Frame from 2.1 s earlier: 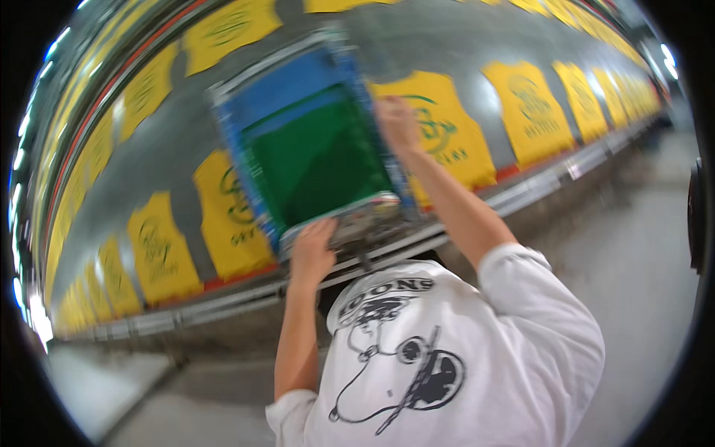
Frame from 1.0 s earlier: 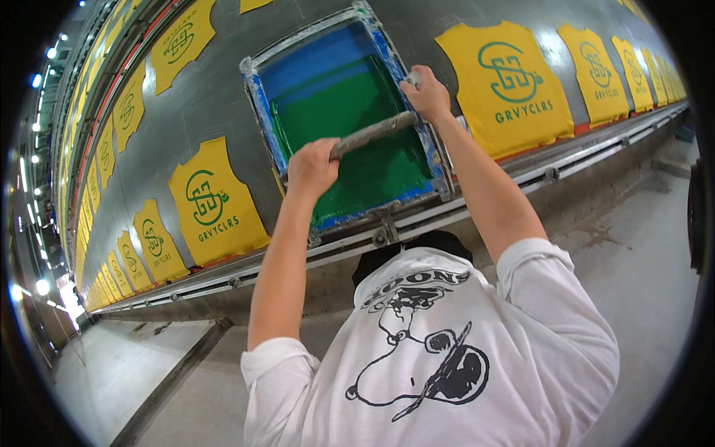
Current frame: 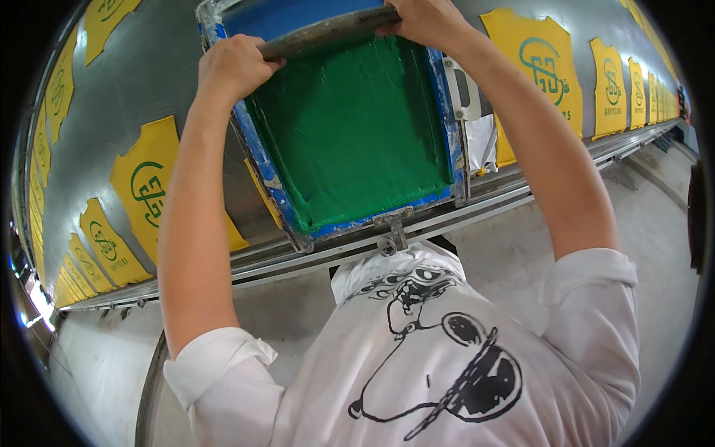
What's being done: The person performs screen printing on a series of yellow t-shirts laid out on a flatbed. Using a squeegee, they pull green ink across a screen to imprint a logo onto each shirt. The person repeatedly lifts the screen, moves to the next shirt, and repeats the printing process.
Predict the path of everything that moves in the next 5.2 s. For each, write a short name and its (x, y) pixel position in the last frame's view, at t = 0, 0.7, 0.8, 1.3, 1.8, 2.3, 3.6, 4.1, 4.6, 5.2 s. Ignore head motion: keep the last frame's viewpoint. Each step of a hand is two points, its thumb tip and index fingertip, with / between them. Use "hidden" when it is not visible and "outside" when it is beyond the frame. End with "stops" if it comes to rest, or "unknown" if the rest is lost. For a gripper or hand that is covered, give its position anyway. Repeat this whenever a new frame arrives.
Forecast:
blue screen printing frame: (341, 103) (341, 103) (341, 103) (341, 103) (334, 80) (338, 80) (185, 170) (141, 198) (149, 186) (129, 218)
ink-stained squeegee: (326, 35) (331, 62) (336, 79) (369, 184) (371, 186) (339, 76) (243, 243) (188, 258) (119, 151) (108, 152)
left hand: (278, 59)/(262, 56) (285, 86)/(266, 87) (292, 104)/(278, 102) (324, 208)/(318, 184) (358, 210)/(367, 183) (308, 98)/(326, 67) (239, 261)/(232, 232) (183, 271)/(182, 251) (109, 173)/(113, 151) (100, 176)/(95, 172)
right hand: (382, 27)/(398, 13) (392, 51)/(404, 38) (399, 68)/(413, 57) (422, 171)/(431, 163) (439, 42)/(454, 35) (444, 50)/(452, 44) (276, 78)/(296, 54) (197, 135)/(209, 109) (202, 141)/(213, 117) (130, 135)/(130, 116)

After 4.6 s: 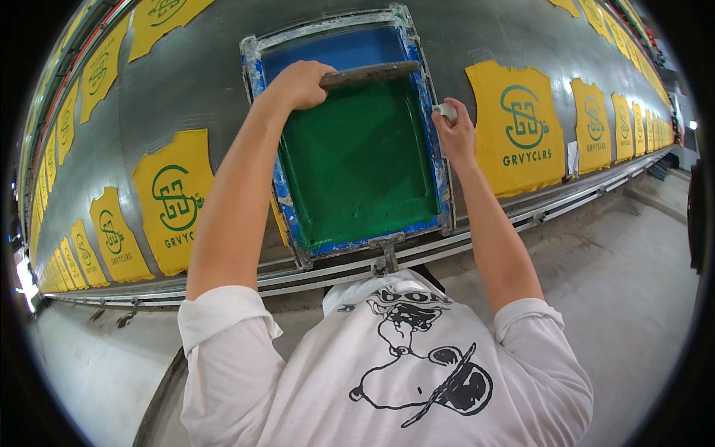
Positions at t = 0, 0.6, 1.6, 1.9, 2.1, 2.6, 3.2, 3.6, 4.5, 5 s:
blue screen printing frame: (349, 134) (345, 138) (345, 138) (345, 138) (345, 138) (339, 125) (339, 126) (334, 122) (195, 182) (187, 180)
ink-stained squeegee: (352, 78) (331, 73) (342, 156) (355, 219) (359, 227) (367, 225) (331, 84) (354, 201) (221, 264) (190, 238)
left hand: (322, 92)/(336, 76) (297, 92)/(279, 89) (304, 173)/(290, 166) (312, 235)/(306, 215) (317, 246)/(314, 220) (346, 243)/(360, 216) (307, 100)/(325, 79) (333, 221)/(349, 194) (216, 279)/(215, 253) (180, 246)/(186, 230)
right hand: (435, 114)/(446, 102) (376, 72)/(390, 58) (387, 149)/(401, 139) (409, 205)/(413, 200) (399, 228)/(413, 203) (423, 102)/(433, 97) (435, 105)/(440, 101) (433, 99)/(436, 97) (270, 135)/(283, 123) (241, 152)/(254, 135)

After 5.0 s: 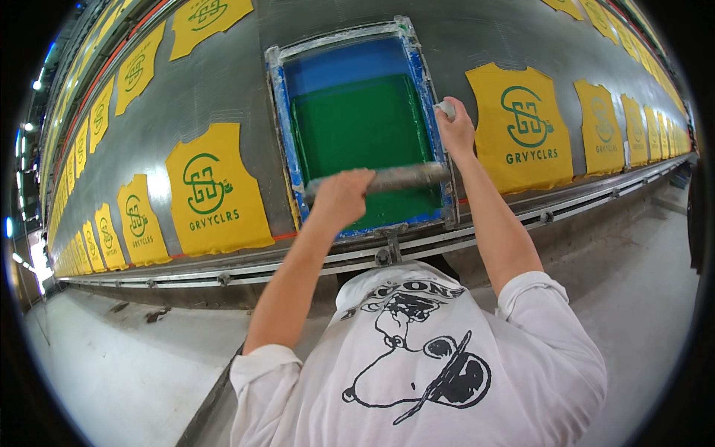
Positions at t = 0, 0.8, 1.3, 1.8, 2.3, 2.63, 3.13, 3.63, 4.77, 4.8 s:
blue screen printing frame: (360, 129) (355, 130) (355, 130) (355, 130) (355, 130) (355, 130) (350, 126) (353, 124) (206, 169) (202, 173)
ink-stained squeegee: (378, 182) (350, 77) (342, 78) (347, 119) (366, 213) (377, 211) (363, 178) (347, 90) (235, 245) (231, 247)
left hand: (359, 192)/(371, 173) (311, 96)/(297, 92) (309, 92)/(295, 89) (313, 134)/(299, 133) (325, 234)/(321, 213) (346, 231)/(350, 205) (348, 189)/(365, 167) (328, 103)/(346, 83) (233, 263)/(232, 235) (229, 264)/(227, 237)
right hand: (438, 109)/(445, 98) (393, 71)/(406, 52) (382, 76)/(395, 64) (390, 116)/(402, 104) (413, 213)/(419, 204) (437, 133)/(452, 119) (430, 100)/(440, 98) (439, 100)/(447, 96) (288, 119)/(303, 112) (282, 124)/(296, 116)

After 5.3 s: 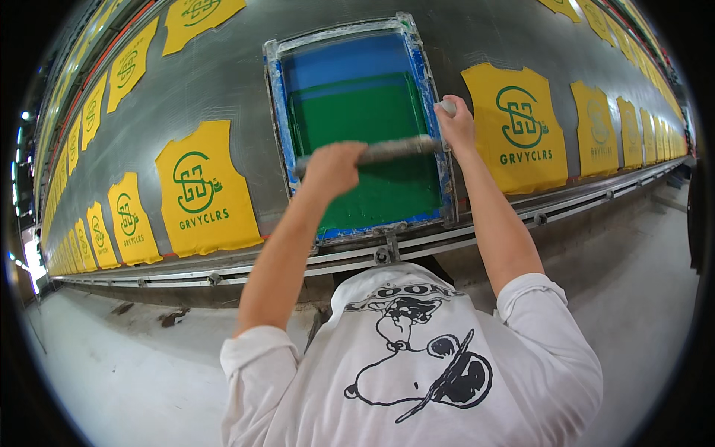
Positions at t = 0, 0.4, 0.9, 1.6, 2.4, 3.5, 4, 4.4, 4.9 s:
blue screen printing frame: (360, 127) (354, 129) (350, 118) (350, 118) (350, 118) (341, 121) (342, 119) (249, 138) (182, 177)
ink-stained squeegee: (369, 153) (359, 79) (343, 78) (339, 87) (359, 214) (333, 73) (368, 218) (277, 229) (199, 255)
left hand: (351, 168)/(363, 151) (334, 92)/(341, 81) (311, 90)/(294, 88) (305, 102)/(290, 96) (316, 235)/(315, 207) (312, 85)/(329, 71) (350, 240)/(364, 210) (264, 252)/(270, 217) (181, 267)/(189, 245)
right hand: (438, 107)/(446, 100) (434, 109)/(444, 103) (380, 76)/(391, 65) (380, 83)/(393, 72) (396, 220)/(410, 196) (437, 96)/(441, 98) (440, 84)/(445, 73) (354, 82)/(361, 74) (238, 139)/(248, 130)

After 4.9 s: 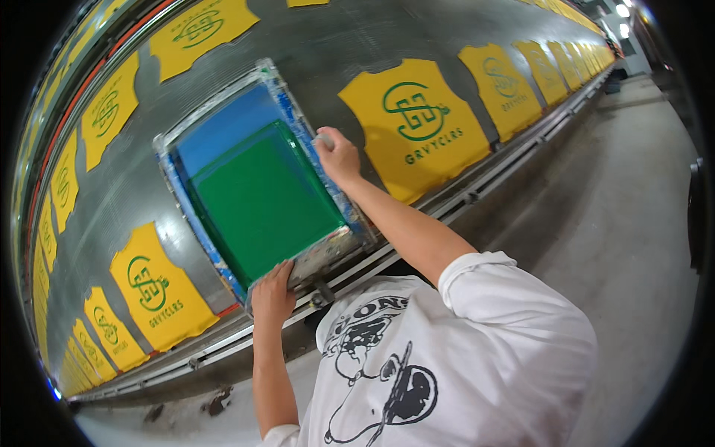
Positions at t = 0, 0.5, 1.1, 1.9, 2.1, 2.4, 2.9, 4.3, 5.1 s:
blue screen printing frame: (263, 192) (255, 194) (259, 198) (259, 198) (259, 198) (259, 198) (259, 198) (253, 195) (155, 264)
ink-stained squeegee: (307, 266) (248, 151) (239, 147) (251, 180) (267, 214) (294, 263) (299, 264) (305, 268) (192, 325)
left hand: (287, 289)/(291, 261) (227, 171)/(233, 159) (218, 170)/(202, 172) (230, 202)/(213, 205) (246, 236)/(234, 236) (269, 287)/(259, 273) (295, 286)/(293, 261) (303, 292)/(300, 264) (181, 341)/(182, 323)
right hand: (322, 139)/(325, 130) (326, 145)/(331, 133) (269, 137)/(278, 119) (283, 165)/(290, 150) (302, 194)/(307, 185) (335, 242)/(334, 237) (328, 138)/(342, 126) (324, 130)/(331, 124) (189, 230)/(195, 220)

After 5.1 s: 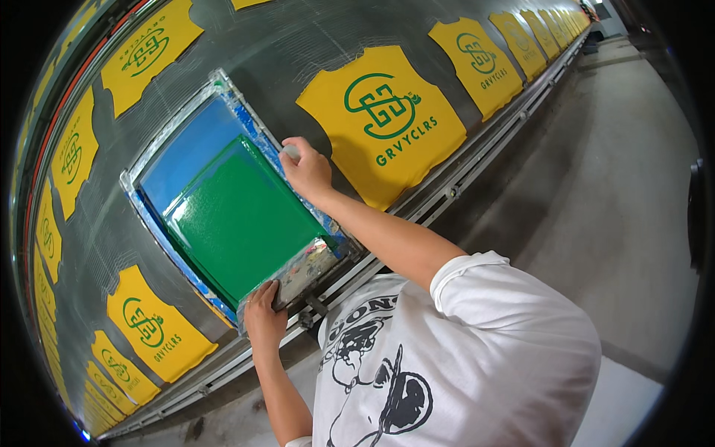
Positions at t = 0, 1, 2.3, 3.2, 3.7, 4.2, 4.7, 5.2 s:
blue screen printing frame: (237, 207) (230, 220) (230, 220) (230, 220) (239, 206) (232, 209) (226, 210) (181, 262)
ink-stained squeegee: (290, 279) (266, 281) (205, 188) (280, 276) (285, 265) (203, 186) (285, 275) (237, 316)
left hand: (277, 307)/(275, 282) (253, 301)/(241, 296) (196, 209)/(177, 213) (266, 300)/(256, 290) (276, 289)/(279, 264) (192, 211)/(198, 184) (280, 297)/(277, 271) (235, 333)/(228, 310)
right hand: (283, 155)/(287, 144) (293, 267)/(295, 257) (229, 171)/(232, 154) (301, 267)/(300, 240) (283, 148)/(293, 139) (287, 150)/(293, 140) (276, 148)/(284, 139) (210, 191)/(218, 178)

